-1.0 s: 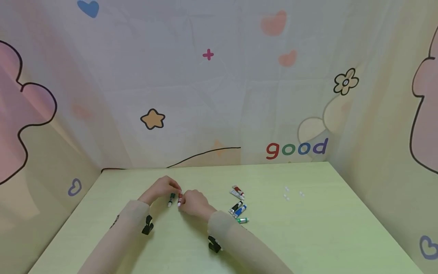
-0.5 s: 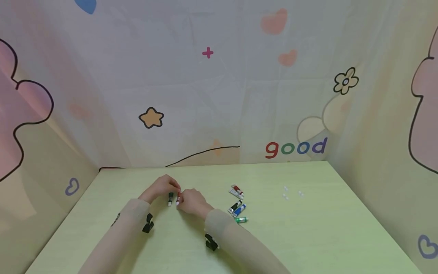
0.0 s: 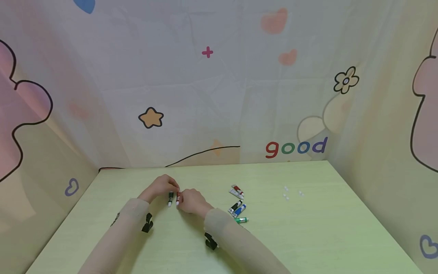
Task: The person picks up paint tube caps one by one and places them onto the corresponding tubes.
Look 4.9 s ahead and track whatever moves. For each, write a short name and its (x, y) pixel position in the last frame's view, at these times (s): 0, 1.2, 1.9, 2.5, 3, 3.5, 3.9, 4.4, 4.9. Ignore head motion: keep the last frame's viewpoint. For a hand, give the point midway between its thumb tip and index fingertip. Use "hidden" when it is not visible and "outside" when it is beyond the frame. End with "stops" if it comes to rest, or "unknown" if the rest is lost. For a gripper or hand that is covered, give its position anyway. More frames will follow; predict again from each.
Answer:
left hand: (184, 186) (183, 181) (196, 180) (220, 198) (228, 212) (233, 222) (238, 228) (235, 231) (234, 232)
right hand: (187, 201) (200, 195) (241, 177) (272, 180) (281, 185) (283, 189) (282, 192) stops

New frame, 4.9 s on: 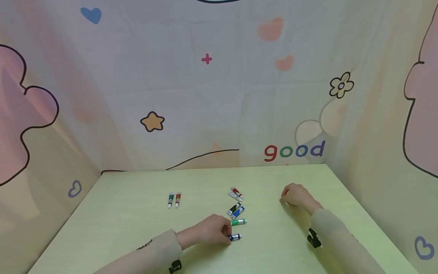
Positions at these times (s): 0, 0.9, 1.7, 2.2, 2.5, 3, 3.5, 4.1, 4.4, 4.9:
dark blue paint tube: (233, 237) (231, 234) (220, 195) (212, 182) (205, 180) (205, 185) (208, 192) (216, 199) stops
small white cap: (281, 199) (281, 198) (289, 173) (288, 162) (286, 162) (263, 172) (243, 188) (233, 196) (232, 199) (232, 202)
left hand: (232, 233) (231, 230) (222, 193) (214, 182) (208, 181) (208, 185) (211, 191) (219, 198) stops
right hand: (280, 196) (281, 195) (286, 171) (285, 160) (282, 161) (262, 171) (244, 185) (235, 193) (233, 196) (233, 198)

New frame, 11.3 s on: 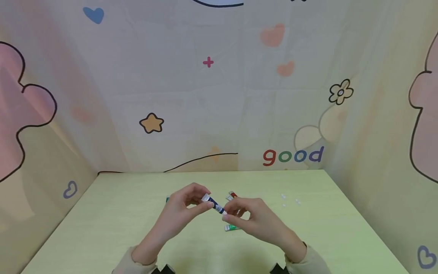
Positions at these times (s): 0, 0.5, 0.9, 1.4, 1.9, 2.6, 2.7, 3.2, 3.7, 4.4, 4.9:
dark blue paint tube: (214, 204) (212, 204) (206, 196) (197, 185) (191, 188) (186, 195) (185, 196) (184, 200) (182, 201) stops
small white cap: (224, 214) (217, 217) (209, 208) (198, 196) (189, 199) (184, 202) (184, 203) (183, 204) (182, 206) stops
left hand: (215, 195) (215, 192) (209, 184) (200, 172) (196, 176) (192, 183) (191, 184) (190, 189) (188, 191) (189, 192) (189, 189)
right hand: (226, 212) (220, 216) (213, 207) (203, 196) (196, 197) (193, 199) (193, 200) (193, 202) (192, 203) (191, 204) (193, 201)

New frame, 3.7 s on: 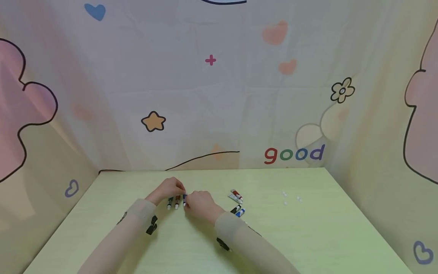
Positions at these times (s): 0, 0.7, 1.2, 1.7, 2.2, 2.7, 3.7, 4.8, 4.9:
left hand: (190, 189) (191, 191) (191, 187) (188, 180) (192, 179) (198, 183) (216, 200) (235, 218) (235, 219)
right hand: (194, 201) (193, 203) (196, 199) (211, 188) (228, 179) (256, 178) (293, 188) (296, 197) (296, 197)

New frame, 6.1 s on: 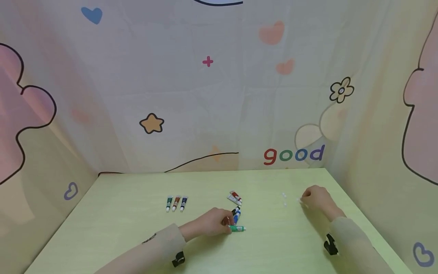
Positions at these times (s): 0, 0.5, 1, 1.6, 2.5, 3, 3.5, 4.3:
light green paint tube: (236, 228) (226, 204) (208, 177) (195, 172) (199, 186) (202, 190) (213, 198) (215, 202)
small white cap: (300, 200) (302, 181) (300, 167) (276, 169) (253, 184) (243, 192) (232, 198) (232, 201)
left hand: (234, 222) (225, 201) (208, 177) (194, 174) (197, 185) (201, 189) (210, 196) (213, 199)
right hand: (299, 194) (299, 178) (296, 164) (275, 168) (253, 182) (244, 190) (236, 197) (234, 198)

